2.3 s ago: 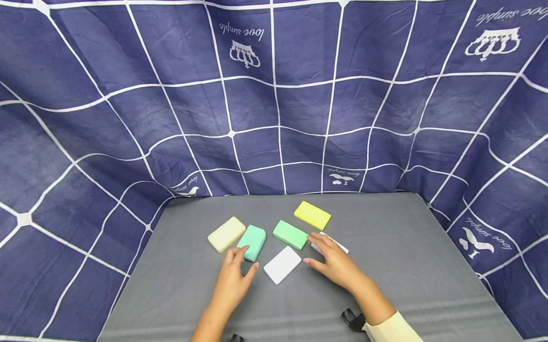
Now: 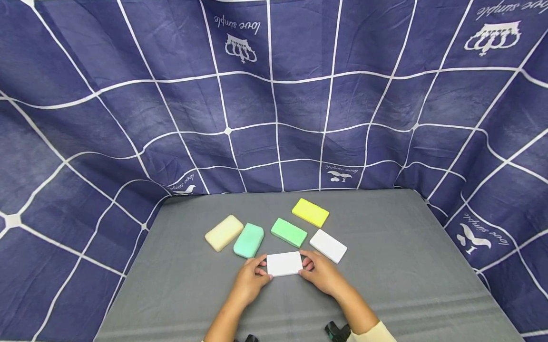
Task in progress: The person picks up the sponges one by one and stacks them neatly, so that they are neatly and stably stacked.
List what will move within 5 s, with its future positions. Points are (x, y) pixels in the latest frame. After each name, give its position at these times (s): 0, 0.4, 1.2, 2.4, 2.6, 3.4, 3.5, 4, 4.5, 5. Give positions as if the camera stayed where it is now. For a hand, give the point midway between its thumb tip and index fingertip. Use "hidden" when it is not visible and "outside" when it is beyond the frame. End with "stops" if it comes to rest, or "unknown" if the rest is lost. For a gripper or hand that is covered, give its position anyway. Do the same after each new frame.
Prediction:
white sponge: (328, 246) (328, 246) (325, 243) (329, 242) (328, 242) (322, 240) (318, 240) (309, 244) (298, 252) (289, 258)
right hand: (297, 266) (301, 262) (322, 248) (338, 252) (338, 253) (333, 248) (330, 249) (319, 251) (308, 256) (300, 261)

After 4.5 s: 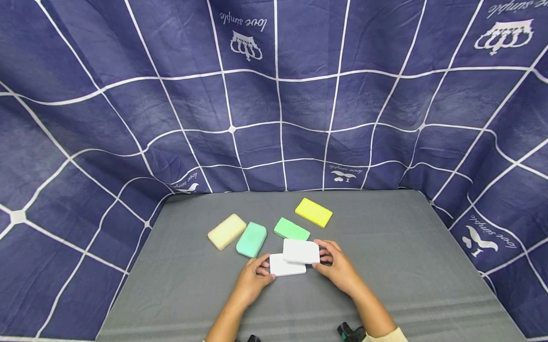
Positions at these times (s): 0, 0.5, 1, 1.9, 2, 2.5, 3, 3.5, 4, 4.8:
white sponge: (301, 252) (293, 258) (287, 261) stops
right hand: (312, 256) (303, 261) (298, 263) (297, 264) (296, 263) (302, 249) (303, 241) stops

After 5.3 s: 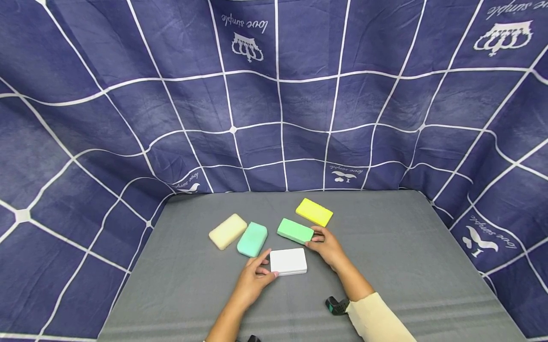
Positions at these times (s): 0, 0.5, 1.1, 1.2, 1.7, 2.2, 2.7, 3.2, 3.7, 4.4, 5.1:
green rectangular sponge: (295, 231) (296, 231) (296, 238) (295, 239) (290, 249) (288, 257) stops
left hand: (271, 264) (271, 264) (271, 264) (271, 264) (271, 264) (269, 264) (270, 265) (270, 260) (270, 259) (267, 258) (245, 250)
right hand: (306, 238) (308, 236) (309, 242) (309, 244) (305, 252) (302, 258) stops

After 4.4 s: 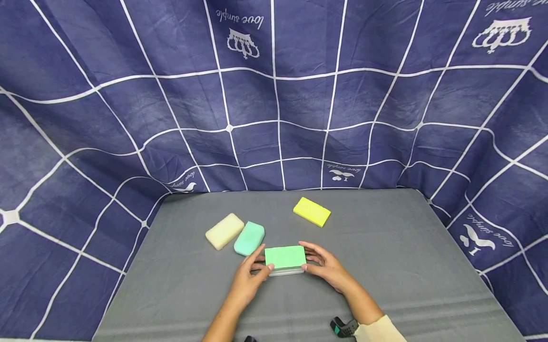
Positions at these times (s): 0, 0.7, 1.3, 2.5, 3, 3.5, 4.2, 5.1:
thick mint-turquoise sponge: (249, 238) (249, 238) (249, 238) (248, 239) (246, 237) (249, 230) (263, 235) (283, 251)
left hand: (264, 258) (241, 250) (235, 252) (237, 252) (234, 249) (235, 242) (246, 245) (266, 254)

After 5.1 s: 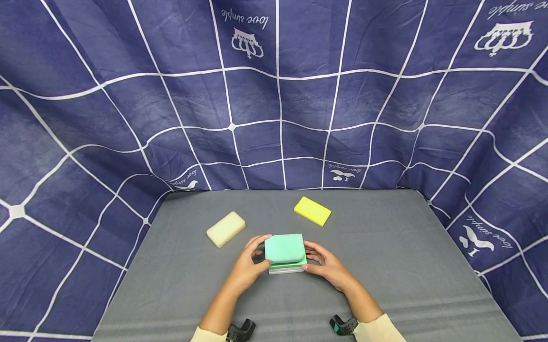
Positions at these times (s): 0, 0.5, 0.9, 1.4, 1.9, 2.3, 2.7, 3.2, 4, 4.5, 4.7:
right hand: (300, 257) (300, 257) (300, 257) (304, 248) (301, 251) (304, 247) (317, 233) (325, 223) stops

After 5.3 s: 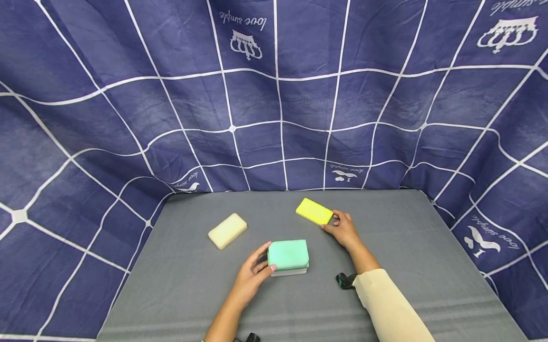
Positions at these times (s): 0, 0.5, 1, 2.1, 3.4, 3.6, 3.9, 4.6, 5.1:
bright yellow sponge: (314, 212) (315, 212) (317, 211) (311, 215) (296, 237) (293, 241) (289, 247) stops
right hand: (327, 220) (327, 219) (330, 219) (328, 222) (312, 242) (309, 246) (307, 250) stops

